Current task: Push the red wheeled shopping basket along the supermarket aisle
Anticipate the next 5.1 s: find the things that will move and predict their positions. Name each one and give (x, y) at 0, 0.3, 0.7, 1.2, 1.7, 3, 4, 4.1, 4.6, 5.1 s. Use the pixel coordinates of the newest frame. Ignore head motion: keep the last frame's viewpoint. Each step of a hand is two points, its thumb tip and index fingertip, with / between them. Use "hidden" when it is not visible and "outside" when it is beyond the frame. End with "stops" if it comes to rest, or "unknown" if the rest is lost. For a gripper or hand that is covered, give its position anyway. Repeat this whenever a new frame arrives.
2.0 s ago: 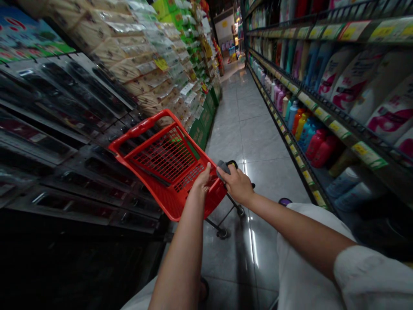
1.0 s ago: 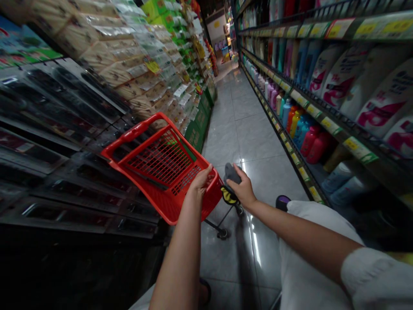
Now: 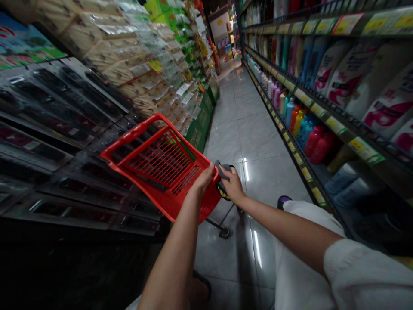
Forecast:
red wheeled shopping basket: (168, 171) (167, 170) (168, 172) (164, 174) (166, 174) (159, 176) stops
grey scrubbing pad with black and yellow loop: (223, 174) (223, 177) (225, 178) (228, 178) (232, 183) (225, 173) (229, 188) (228, 190) (228, 188) (223, 187)
left hand: (215, 164)/(218, 169) (213, 182)/(213, 180) (220, 175)/(223, 178) (221, 171)/(225, 177) (220, 172)/(224, 177) (218, 163)/(224, 170) (217, 161)/(224, 170) stops
right hand: (223, 177)/(217, 165) (221, 184)/(217, 170) (225, 178)/(221, 164) (228, 178)/(221, 169) (231, 181)/(225, 175) (223, 179)/(217, 173) (227, 190)/(221, 179) (226, 188)/(221, 180) (225, 186)/(220, 181) (219, 201)/(216, 180)

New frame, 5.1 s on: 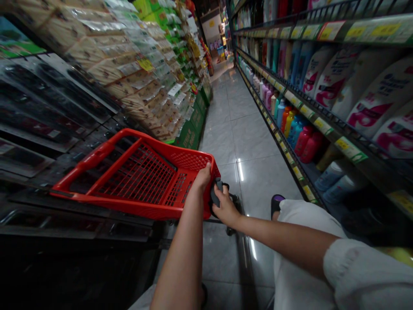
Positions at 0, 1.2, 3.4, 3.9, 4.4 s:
grey scrubbing pad with black and yellow loop: (217, 189) (224, 178) (220, 157) (219, 165) (216, 183)
left hand: (211, 161)/(215, 172) (212, 175)/(216, 177) (208, 167)/(226, 170) (206, 166)/(227, 170) (207, 168)/(223, 174)
right hand: (213, 204)/(211, 182) (221, 184)/(219, 174) (221, 167)/(212, 158) (222, 178)/(210, 170) (222, 197)/(206, 187)

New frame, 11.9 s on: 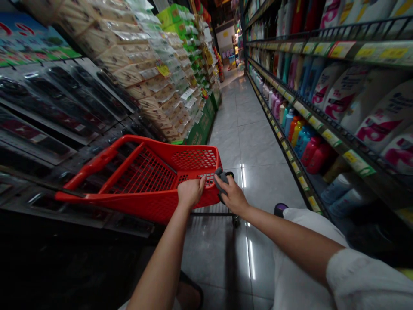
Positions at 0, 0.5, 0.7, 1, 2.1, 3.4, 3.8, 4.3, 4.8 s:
red wheeled shopping basket: (152, 181) (151, 184) (154, 184) (157, 185) (152, 183) (151, 182) (151, 182) (148, 185) (143, 191)
grey scrubbing pad with black and yellow loop: (221, 179) (224, 178) (230, 167) (234, 165) (229, 179) (231, 174) (231, 193) (229, 193) (226, 197)
left hand: (205, 177)/(198, 187) (212, 176)/(205, 186) (215, 177)/(208, 188) (220, 180)/(213, 190) (216, 168)/(209, 178) (217, 170)/(210, 180) (217, 170)/(210, 180) (220, 167)/(214, 177) (201, 180)/(195, 188)
right hand: (224, 192)/(214, 175) (228, 191)/(215, 177) (233, 179)/(223, 165) (234, 167)/(226, 159) (232, 194)/(221, 182) (230, 176)/(223, 164) (228, 188)/(223, 180) (228, 190)/(225, 179) (223, 192)/(220, 184)

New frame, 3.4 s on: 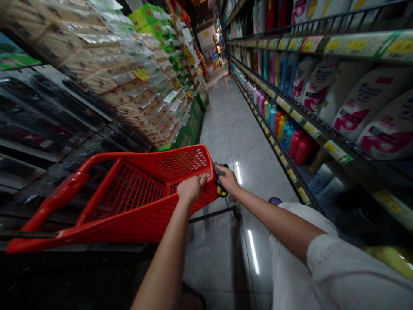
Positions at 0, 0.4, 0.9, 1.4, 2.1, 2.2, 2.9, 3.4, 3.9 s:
red wheeled shopping basket: (132, 196) (133, 197) (129, 201) (124, 207) (125, 213) (126, 214) (126, 228) (125, 236) (125, 235)
grey scrubbing pad with black and yellow loop: (220, 177) (223, 196) (221, 196) (217, 201) (222, 176) (224, 184) (220, 159) (220, 167) (226, 164)
left hand: (205, 175)/(199, 186) (205, 175)/(199, 186) (207, 171)/(203, 182) (188, 187)/(184, 196) (199, 178)/(194, 188) (200, 177)/(196, 186) (207, 177)/(203, 188) (209, 174)/(208, 185) (209, 176)/(210, 185)
right hand: (219, 179)/(211, 168) (219, 192)/(213, 183) (220, 193)/(216, 182) (215, 196)/(211, 188) (219, 185)/(218, 170) (221, 186)/(219, 173) (225, 169)/(215, 157) (224, 180)/(215, 164) (227, 167)/(218, 160)

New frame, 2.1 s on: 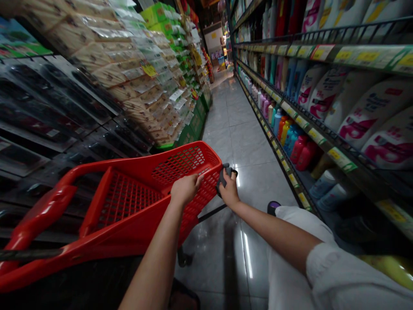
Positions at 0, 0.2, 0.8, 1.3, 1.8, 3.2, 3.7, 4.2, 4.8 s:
red wheeled shopping basket: (129, 207) (130, 208) (131, 221) (129, 229) (129, 229) hidden (126, 232) stops
grey scrubbing pad with black and yellow loop: (225, 177) (226, 185) (224, 159) (224, 167) (230, 165) (224, 165) (215, 175) (214, 172) (227, 166)
left hand: (203, 176)/(197, 186) (205, 175)/(199, 185) (212, 176)/(207, 187) (214, 173)/(212, 184) (214, 175)/(213, 184) unknown
right hand: (221, 185)/(221, 170) (223, 186)/(222, 173) (229, 170)/(219, 156) (228, 180)/(219, 164) (231, 168)/(222, 160) (225, 177)/(217, 162) (221, 182)/(210, 169) (221, 184)/(209, 170) (225, 172)/(222, 163)

